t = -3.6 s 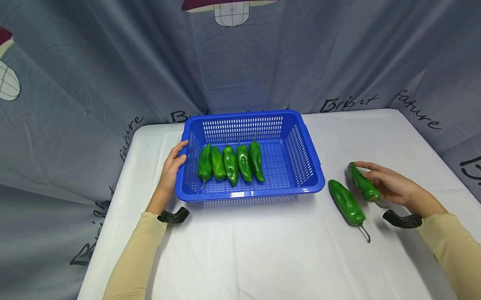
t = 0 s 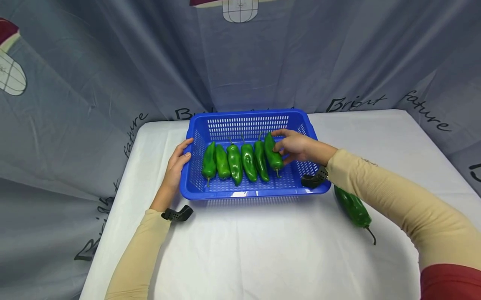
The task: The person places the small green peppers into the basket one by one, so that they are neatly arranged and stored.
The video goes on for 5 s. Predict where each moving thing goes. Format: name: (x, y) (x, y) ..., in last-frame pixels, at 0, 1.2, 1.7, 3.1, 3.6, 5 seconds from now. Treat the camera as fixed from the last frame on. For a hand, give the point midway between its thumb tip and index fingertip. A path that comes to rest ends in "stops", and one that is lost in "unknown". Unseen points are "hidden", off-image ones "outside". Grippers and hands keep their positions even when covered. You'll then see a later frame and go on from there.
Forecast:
right hand: (277, 142) (278, 146) (292, 129) (353, 157) (363, 175) (347, 190)

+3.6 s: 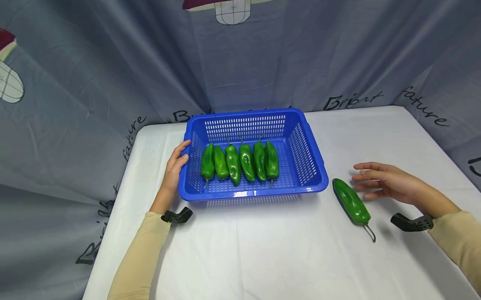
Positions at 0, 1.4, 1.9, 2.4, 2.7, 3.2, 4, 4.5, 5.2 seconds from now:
long-stemmed green pepper: (351, 202) (350, 203) (347, 199) (349, 189) (351, 179) (348, 159) (306, 143) (290, 148) (282, 155)
right hand: (361, 172) (345, 187) (345, 183) (352, 174) (354, 165) (350, 145) (306, 126) (290, 132) (282, 140)

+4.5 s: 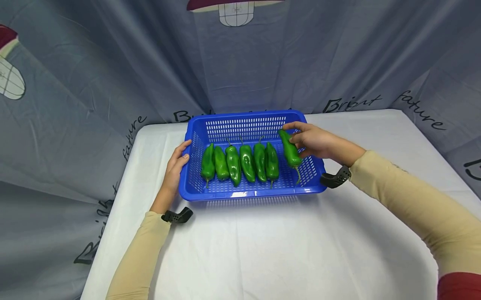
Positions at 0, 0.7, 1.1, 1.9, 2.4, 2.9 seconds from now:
long-stemmed green pepper: (290, 149) (282, 156) (282, 158) stops
right hand: (290, 133) (283, 141) (283, 143) (281, 140) (289, 132) unknown

